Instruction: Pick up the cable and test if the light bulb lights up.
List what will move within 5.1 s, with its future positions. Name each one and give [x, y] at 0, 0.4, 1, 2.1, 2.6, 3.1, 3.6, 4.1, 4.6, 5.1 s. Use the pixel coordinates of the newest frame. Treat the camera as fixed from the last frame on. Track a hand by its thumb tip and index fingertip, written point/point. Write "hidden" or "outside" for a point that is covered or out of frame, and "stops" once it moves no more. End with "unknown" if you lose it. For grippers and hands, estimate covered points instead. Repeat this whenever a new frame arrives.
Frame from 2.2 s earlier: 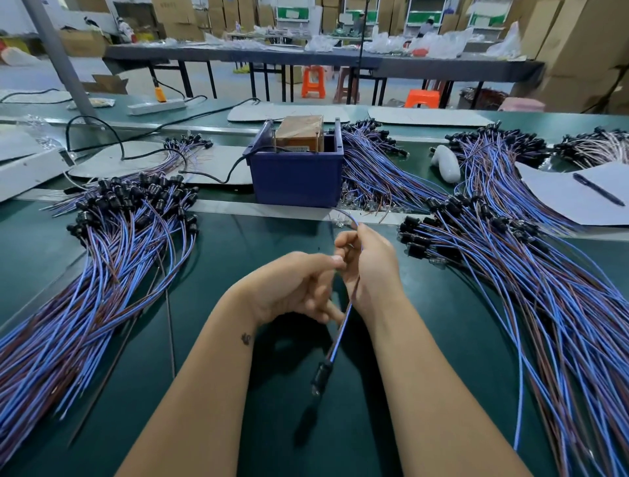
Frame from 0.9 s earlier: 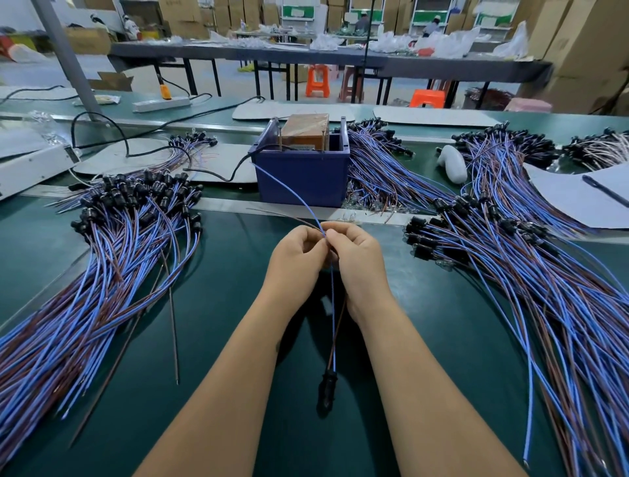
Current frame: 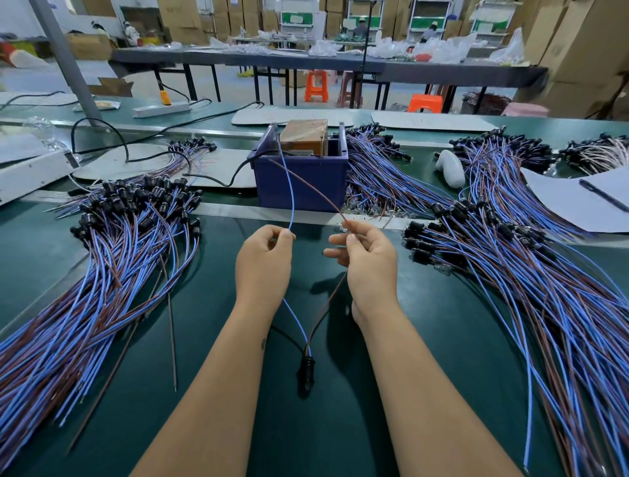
blue and brown bulb cable: [289, 307] [289, 308] [282, 309] [277, 307] [297, 288] [301, 267] [304, 222] [381, 283] [385, 303] hidden
left hand: [283, 231]/[294, 239] [282, 233]/[293, 242] [262, 236]/[278, 231] [249, 240]/[258, 234] [306, 231]/[317, 230] [295, 224]/[304, 227] [275, 216]/[277, 219] [347, 288]/[377, 281] [335, 284]/[363, 288] [344, 279]/[367, 285]
right hand: [353, 237]/[342, 221] [357, 236]/[351, 221] [347, 243]/[338, 226] [343, 245]/[333, 226] [337, 241]/[327, 224] [316, 241]/[297, 231] [312, 227]/[307, 220] [396, 227]/[380, 229] [371, 235]/[375, 255] [472, 250]/[465, 210]

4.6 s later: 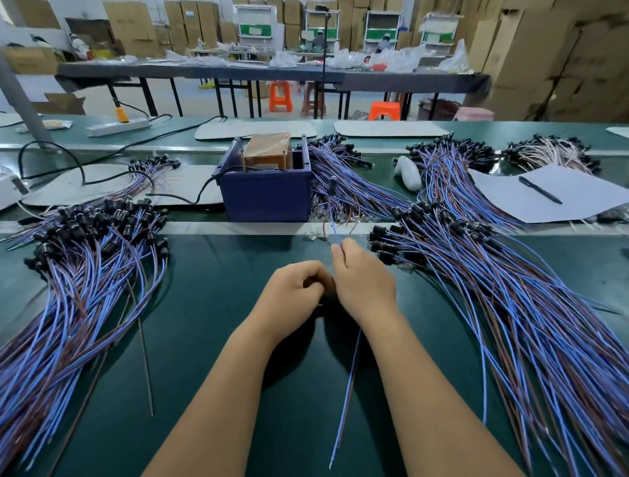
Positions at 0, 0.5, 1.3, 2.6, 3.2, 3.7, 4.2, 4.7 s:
blue and brown bulb cable: hidden hidden hidden [339, 259] [296, 270] [293, 255] [269, 309] [262, 312]
left hand: [307, 291]/[333, 293] [315, 286]/[337, 289] [223, 264]/[207, 255] [330, 317]/[333, 320] [285, 246]/[290, 247] [284, 246]/[288, 251] [257, 255]/[277, 243] [242, 256]/[257, 243]
right hand: [338, 242]/[343, 260] [430, 248]/[421, 213] [299, 265]/[292, 260] [332, 235]/[323, 230] [289, 260]/[290, 260] [290, 250]/[284, 254] [326, 239]/[318, 232] [329, 246]/[325, 242]

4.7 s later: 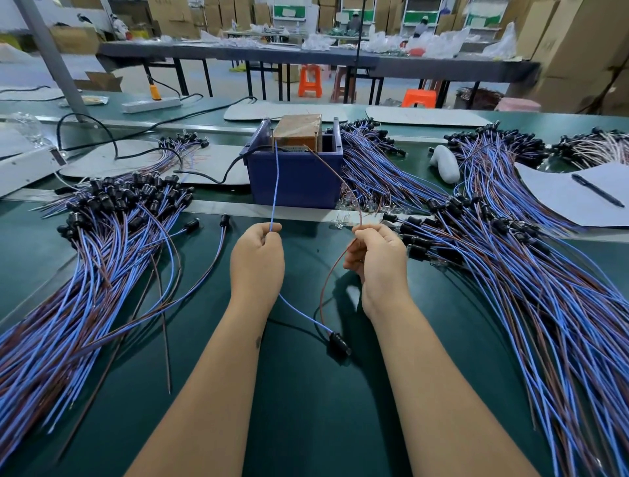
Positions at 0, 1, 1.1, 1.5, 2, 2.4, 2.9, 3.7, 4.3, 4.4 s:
blue and brown bulb cable: [283, 299] [270, 297] [270, 297] [268, 296] [270, 298] [290, 268] [297, 237] [328, 235] [383, 293] [401, 307]
left hand: [265, 240]/[282, 227] [238, 248]/[244, 222] [236, 248]/[241, 220] [232, 246]/[238, 219] [237, 244]/[241, 220] [298, 231]/[313, 231] [278, 218]/[286, 221] [317, 242]/[319, 242] [340, 279]/[361, 277] [344, 269]/[361, 271]
right hand: [357, 236]/[354, 231] [362, 245]/[358, 242] [362, 246]/[358, 242] [364, 249]/[362, 244] [358, 248]/[355, 247] [310, 255]/[304, 252] [302, 266]/[287, 245] [360, 218]/[354, 204] [363, 239]/[351, 246] [376, 242]/[364, 247]

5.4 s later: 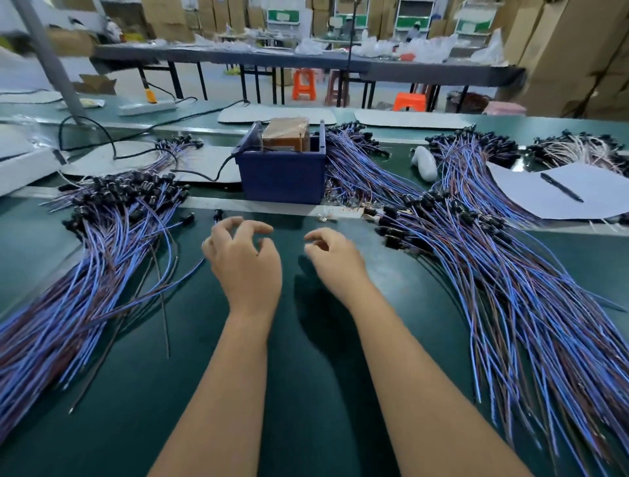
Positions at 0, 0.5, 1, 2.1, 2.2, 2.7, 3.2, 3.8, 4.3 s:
blue and brown bulb cable: [177, 283] [189, 281] [209, 279] [299, 257] [296, 251] [299, 248] [310, 253] [314, 254] [324, 263]
left hand: [258, 242]/[270, 232] [219, 245]/[221, 227] [251, 225]/[247, 230] [285, 221]/[292, 221] [287, 221]/[294, 219] [294, 225]/[296, 220] [281, 222]/[283, 206] [264, 227]/[275, 208] [258, 228]/[264, 211]
right hand: [310, 246]/[302, 238] [316, 240]/[303, 243] [308, 240]/[299, 244] [288, 236]/[283, 225] [291, 240]/[286, 229] [296, 232]/[293, 231] [315, 230]/[311, 225] [320, 236]/[315, 219] [340, 234]/[335, 217]

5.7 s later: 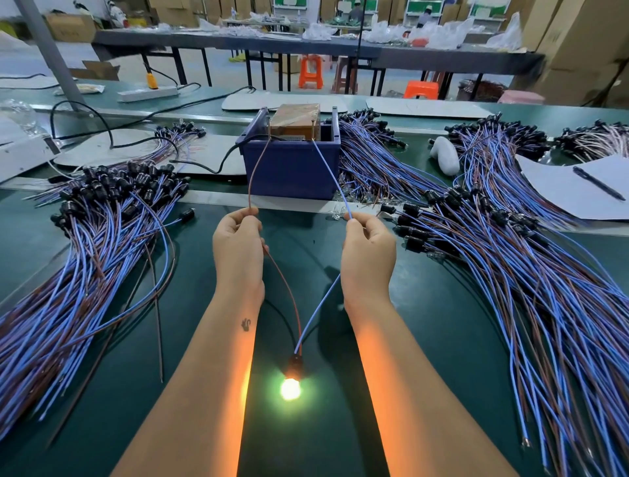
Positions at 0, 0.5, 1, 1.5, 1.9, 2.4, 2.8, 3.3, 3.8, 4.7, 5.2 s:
blue and brown bulb cable: [337, 278] [337, 281] [302, 248] [294, 235] [323, 220] [401, 263] [490, 296] hidden hidden hidden hidden
blue and brown bulb cable: hidden hidden hidden hidden hidden hidden hidden hidden hidden [173, 281] [302, 240]
left hand: [252, 228]/[259, 210] [258, 226]/[264, 209] [299, 220]/[304, 217] [262, 204]/[264, 213] [295, 221]/[284, 222] [375, 296]/[391, 295] [366, 292]/[391, 292] [322, 258]/[338, 258] [252, 242]/[254, 226] [194, 229]/[193, 206] [301, 239]/[316, 217]
right hand: [353, 225]/[339, 216] [352, 224]/[340, 213] [306, 230]/[294, 223] [276, 259]/[283, 211] [353, 211]/[343, 204] [397, 214]/[384, 219] [463, 208]/[463, 231] [339, 243]/[328, 223] [330, 248]/[311, 241] [325, 246]/[309, 243] [343, 217]/[330, 211]

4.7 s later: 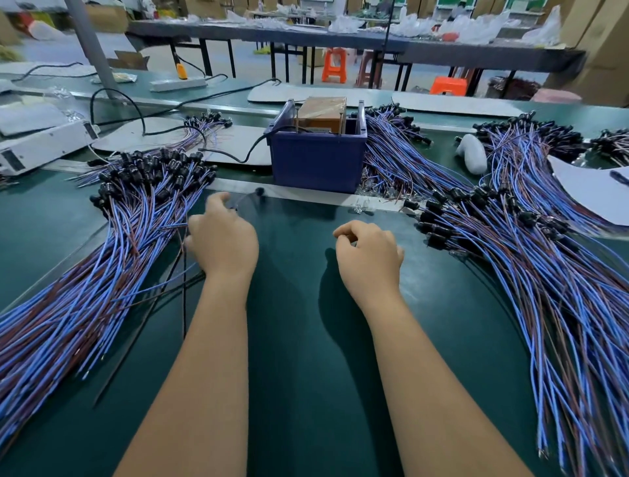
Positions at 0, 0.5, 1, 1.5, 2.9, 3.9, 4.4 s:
blue and brown bulb cable: [201, 264] [326, 231] [299, 209] [341, 259] [310, 294] [301, 283] [297, 281]
left hand: [222, 215]/[223, 192] [325, 230]/[341, 208] [291, 202]/[305, 207] [342, 247]/[350, 251] [302, 220]/[320, 219] [280, 206]/[294, 201] [274, 204]/[285, 201]
right hand: [348, 238]/[331, 234] [367, 209]/[355, 204] [318, 265]/[289, 259] [337, 221]/[329, 227] [364, 216]/[349, 213] [371, 210]/[355, 203] [373, 212]/[357, 206]

